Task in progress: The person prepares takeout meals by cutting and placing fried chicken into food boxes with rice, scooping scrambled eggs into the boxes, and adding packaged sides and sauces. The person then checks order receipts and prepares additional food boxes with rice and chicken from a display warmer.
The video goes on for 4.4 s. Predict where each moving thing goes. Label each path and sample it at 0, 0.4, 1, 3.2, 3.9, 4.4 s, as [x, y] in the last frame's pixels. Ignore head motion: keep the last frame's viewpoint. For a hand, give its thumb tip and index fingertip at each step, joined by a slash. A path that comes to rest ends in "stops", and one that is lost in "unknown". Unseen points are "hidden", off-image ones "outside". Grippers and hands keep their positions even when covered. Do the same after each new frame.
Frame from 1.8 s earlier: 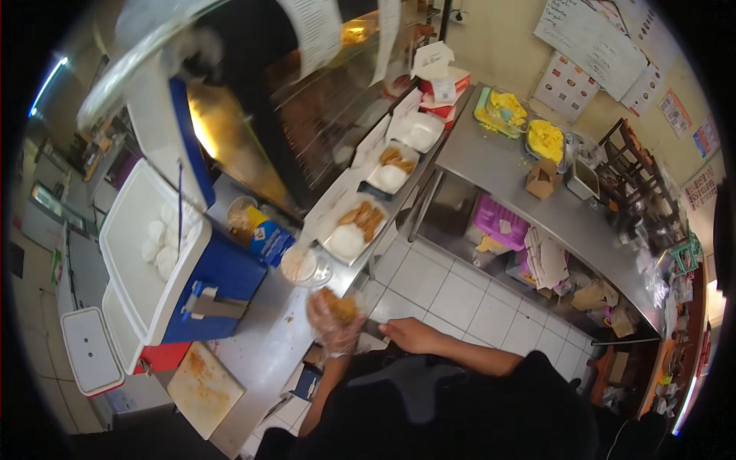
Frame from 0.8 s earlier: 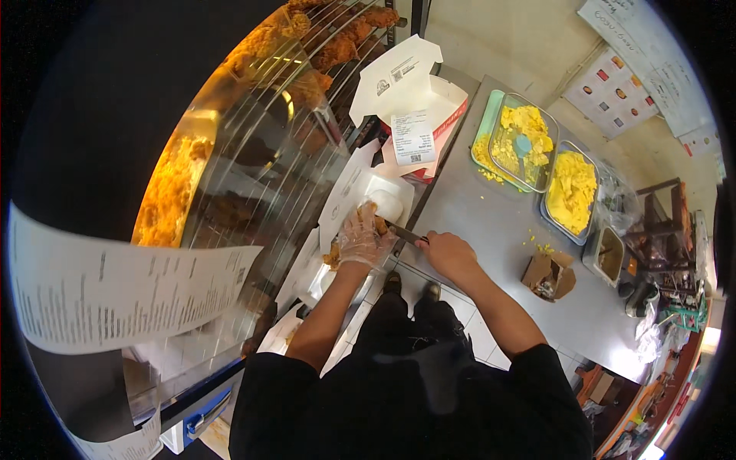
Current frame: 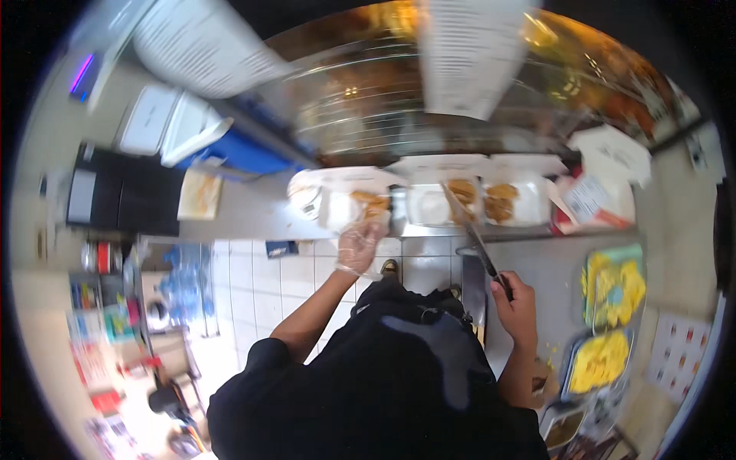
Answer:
black-handled kitchen knife: [476, 238] [276, 231] [251, 198] stops
sliced fried chicken cutlet: [499, 202] [499, 202] [496, 198] [513, 364] [511, 396] [510, 408]
open takeout box with rice and chicken: [357, 207] [357, 207] [355, 214] [496, 326] [524, 367] [524, 367]
open takeout box with rice and chicken: [515, 202] [515, 202] [513, 197] [511, 375] [508, 409] [506, 416]
left hand: [379, 225]/[379, 226] [271, 271]/[280, 271] [316, 215]/[314, 213] [486, 265]/[488, 253] [402, 202]/[380, 195] [395, 190]/[394, 180]
right hand: [495, 278]/[500, 276] [298, 240]/[294, 232] [489, 215]/[501, 215] [521, 401]/[519, 397] [502, 430]/[506, 429] [520, 441]/[524, 444]

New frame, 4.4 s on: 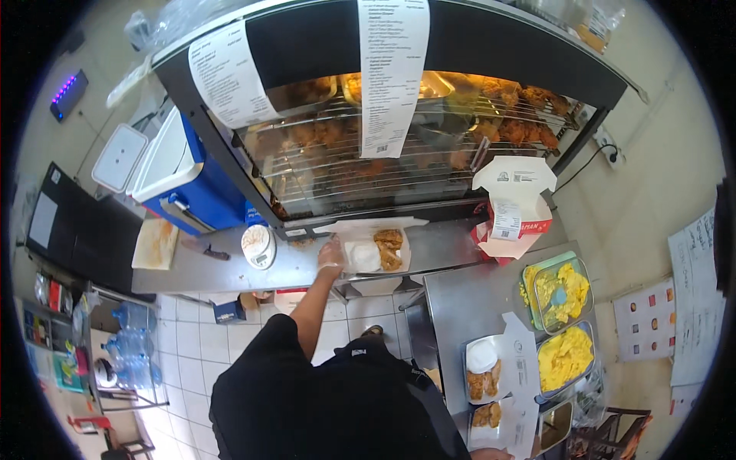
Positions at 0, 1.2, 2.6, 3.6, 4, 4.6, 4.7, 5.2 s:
open takeout box with rice and chicken: [376, 252] [457, 316] [488, 323] stops
light blue plastic scoop: [558, 297] [558, 297] [559, 294] [592, 319] [590, 313] [591, 318] [590, 321] [591, 328]
left hand: [340, 243]/[339, 235] [448, 277]/[460, 272] [550, 270]/[544, 266] [579, 264]/[575, 259] [562, 283]/[559, 282] [579, 262]/[576, 256] [590, 269]/[584, 261] [570, 301]/[571, 299]
right hand: [513, 451]/[518, 453] [533, 386]/[546, 372] [548, 311]/[546, 314] [581, 336]/[579, 338] [579, 329]/[576, 331] [580, 335]/[578, 337] [579, 337]/[577, 338] [579, 345]/[576, 347]

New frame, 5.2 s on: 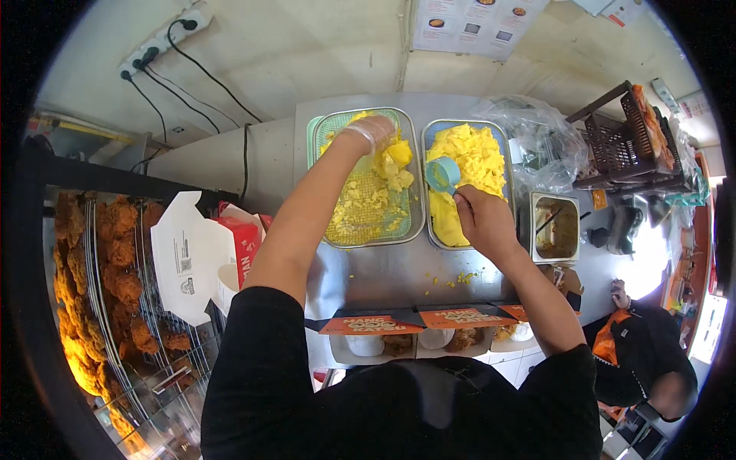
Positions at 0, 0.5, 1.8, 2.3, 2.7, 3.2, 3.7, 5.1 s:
light blue plastic scoop: [443, 174] [436, 175] [403, 150] [361, 212] [354, 200] [357, 209] [345, 209] [351, 225]
left hand: [385, 141]/[383, 135] [338, 122]/[335, 119] [328, 193]/[328, 194] [333, 198]/[332, 194] [330, 195]/[330, 190] [330, 195]/[328, 192] [324, 196]/[322, 189] [344, 230]/[330, 220]
right hand: [461, 197]/[462, 197] [458, 196]/[458, 194] [412, 172]/[414, 172] [390, 210]/[390, 208] [384, 204]/[385, 202] [382, 208]/[384, 206] [373, 209]/[374, 207] [378, 225]/[379, 224]

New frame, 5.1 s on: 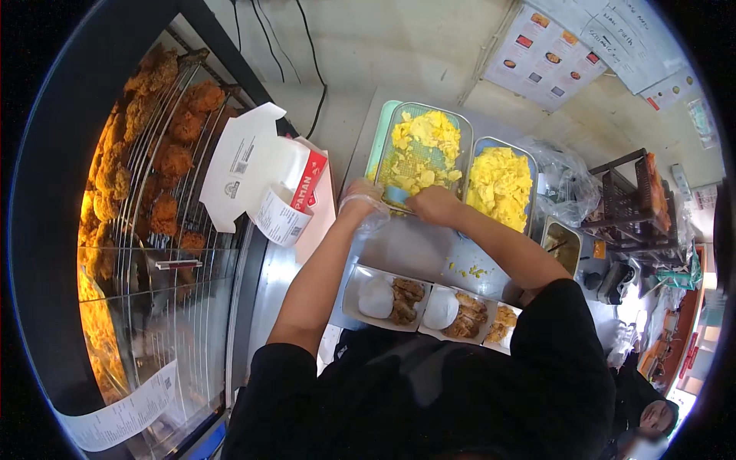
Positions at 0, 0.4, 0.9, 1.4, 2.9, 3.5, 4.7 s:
light blue plastic scoop: [396, 194] [405, 169] [392, 188] [396, 183] [429, 158] [459, 220] [457, 211]
left hand: [380, 204]/[369, 192] [380, 209]/[371, 196] [378, 199]/[372, 194] [371, 182]/[368, 183] [409, 152]/[404, 150] [343, 248]/[351, 244] [343, 284]/[342, 280]
right hand: [416, 204]/[417, 204] [424, 180]/[424, 180] [401, 197]/[406, 202] [400, 187]/[400, 190] [439, 167]/[431, 164] [475, 250]/[462, 241] [477, 242]/[472, 247]

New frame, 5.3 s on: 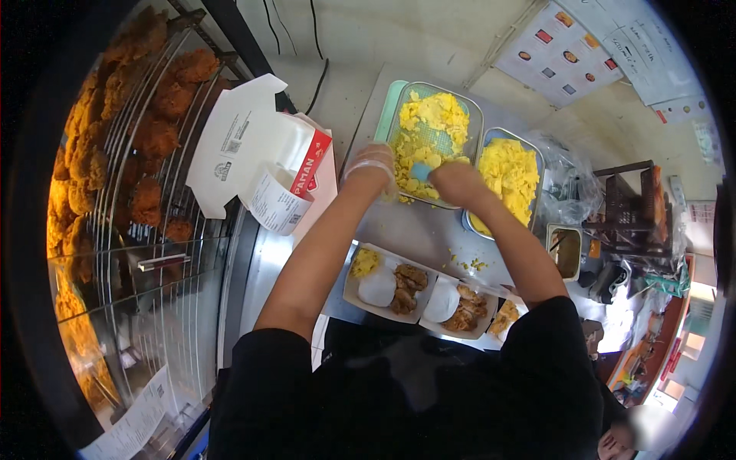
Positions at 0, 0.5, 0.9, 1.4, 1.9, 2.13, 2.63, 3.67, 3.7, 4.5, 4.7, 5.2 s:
light blue plastic scoop: [422, 171] [431, 174] [429, 172] [435, 153] [426, 163] [411, 180] [401, 177] [453, 161] [454, 161] [532, 248] [507, 313] [492, 314]
left hand: [384, 157]/[381, 157] [379, 159]/[379, 162] [380, 165]/[377, 169] [390, 163]/[381, 167] [388, 164]/[381, 168] [398, 167]/[390, 170] [387, 192]/[382, 175] [440, 143]/[452, 139] [439, 143]/[448, 140] [436, 161]/[426, 138] [444, 333]/[439, 319] [440, 341]/[445, 312]
right hand: [442, 182]/[442, 182] [452, 183]/[451, 184] [451, 188]/[449, 189] [438, 180]/[437, 177] [440, 180]/[439, 178] [422, 196]/[425, 200] [406, 196]/[407, 193] [479, 168]/[467, 170] [478, 169]/[466, 170] [537, 276]/[525, 270] [511, 335]/[506, 326] [493, 333]/[492, 323]

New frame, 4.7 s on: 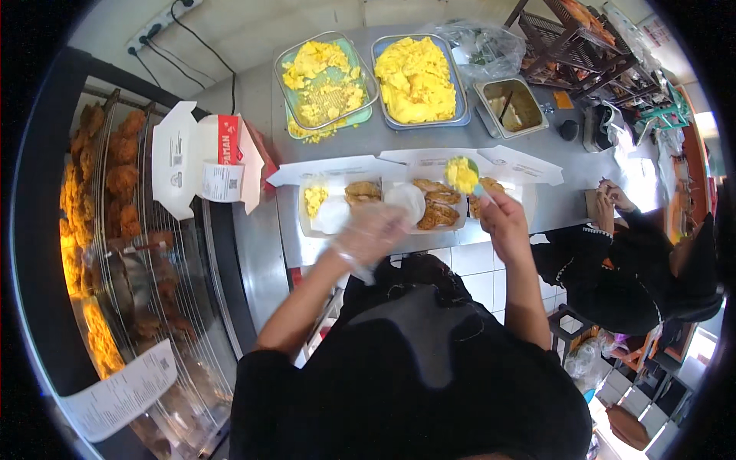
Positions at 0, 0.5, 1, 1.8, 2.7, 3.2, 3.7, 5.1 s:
light blue plastic scoop: [462, 174] [462, 192] [435, 205] [336, 55] [332, 58] [342, 109] [326, 117] [546, 197]
wire mesh tray of scrambled eggs: [325, 79] [325, 79] [325, 79] [320, 83] [342, 82] [347, 84] [350, 86] [352, 80]
left hand: [404, 222]/[396, 213] [434, 250]/[424, 218] [424, 239]/[406, 214] [301, 119]/[300, 117] [310, 118]/[313, 119] [312, 119]/[313, 122] [319, 122]/[317, 127] [497, 243]/[491, 223]
right hand: [481, 195]/[472, 190] [475, 212]/[469, 204] [445, 232]/[442, 219] [366, 67]/[367, 67] [350, 74]/[351, 72] [368, 96]/[364, 96] [340, 122]/[344, 126] [554, 220]/[546, 212]

